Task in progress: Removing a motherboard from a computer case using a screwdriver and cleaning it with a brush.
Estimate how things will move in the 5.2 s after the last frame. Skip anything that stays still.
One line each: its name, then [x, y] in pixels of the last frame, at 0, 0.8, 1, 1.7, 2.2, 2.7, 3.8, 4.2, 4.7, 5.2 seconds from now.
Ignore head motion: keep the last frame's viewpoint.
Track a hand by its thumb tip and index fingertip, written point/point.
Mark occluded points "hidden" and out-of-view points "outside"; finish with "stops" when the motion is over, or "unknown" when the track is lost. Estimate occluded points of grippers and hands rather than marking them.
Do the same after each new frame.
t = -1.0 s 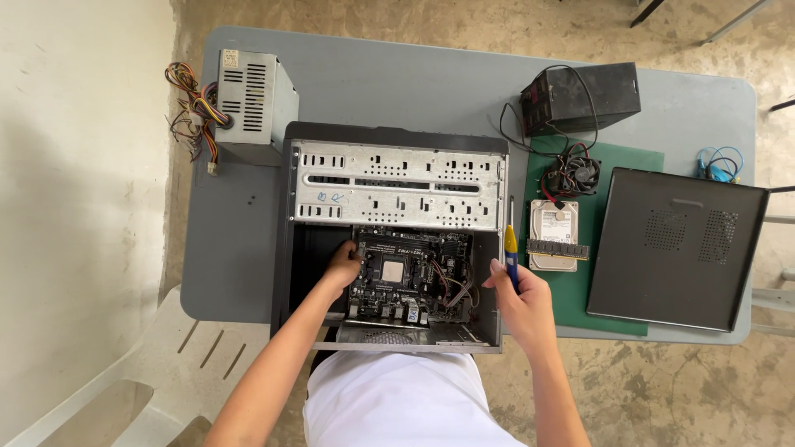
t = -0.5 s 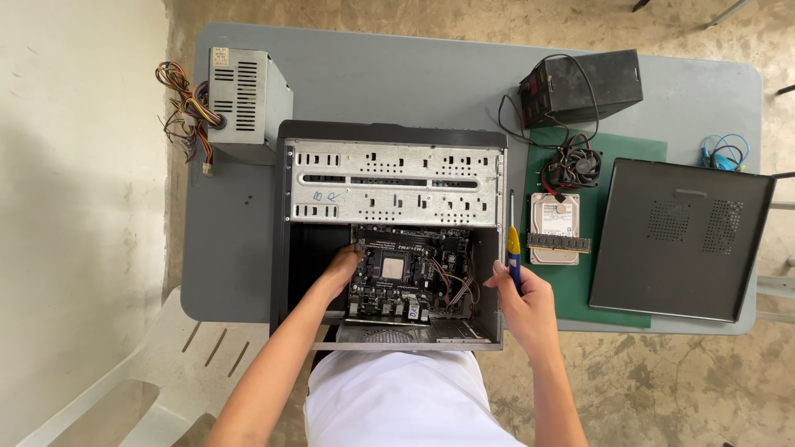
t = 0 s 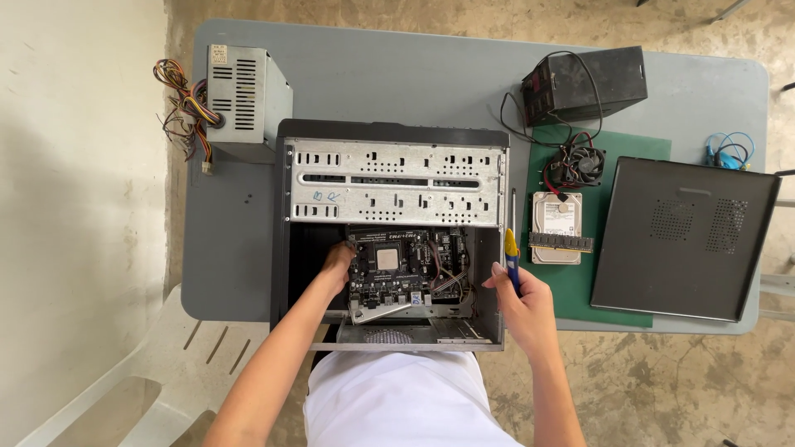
black motherboard: [402, 266] [395, 269] [387, 276] [381, 277] [369, 283] [369, 279] [368, 290] [359, 293] [385, 262] [411, 286]
blue and yellow brush: [512, 257] [492, 253] [445, 258] [474, 239] [494, 246] [460, 267] [468, 256] [479, 254] [507, 217] [540, 247]
bundle of thin case wires: [445, 269] [450, 278] [452, 278] [459, 281] [471, 280] [451, 303] [451, 288] hidden hidden hidden
left hand: [351, 251]/[358, 251] [330, 255]/[331, 256] [325, 260]/[327, 259] [307, 265]/[315, 265] [292, 275]/[300, 275] [289, 270]/[299, 272] [293, 278]/[306, 282] [266, 280]/[283, 279] [286, 236]/[298, 235] [321, 242]/[297, 266]
right hand: [496, 268]/[486, 291] [464, 272]/[472, 261] [437, 272]/[455, 245] [476, 267]/[472, 266] [484, 273]/[480, 265] [461, 292]/[447, 276] [464, 297]/[467, 285] [477, 276]/[475, 293] [497, 240]/[486, 228] [525, 266]/[503, 249]

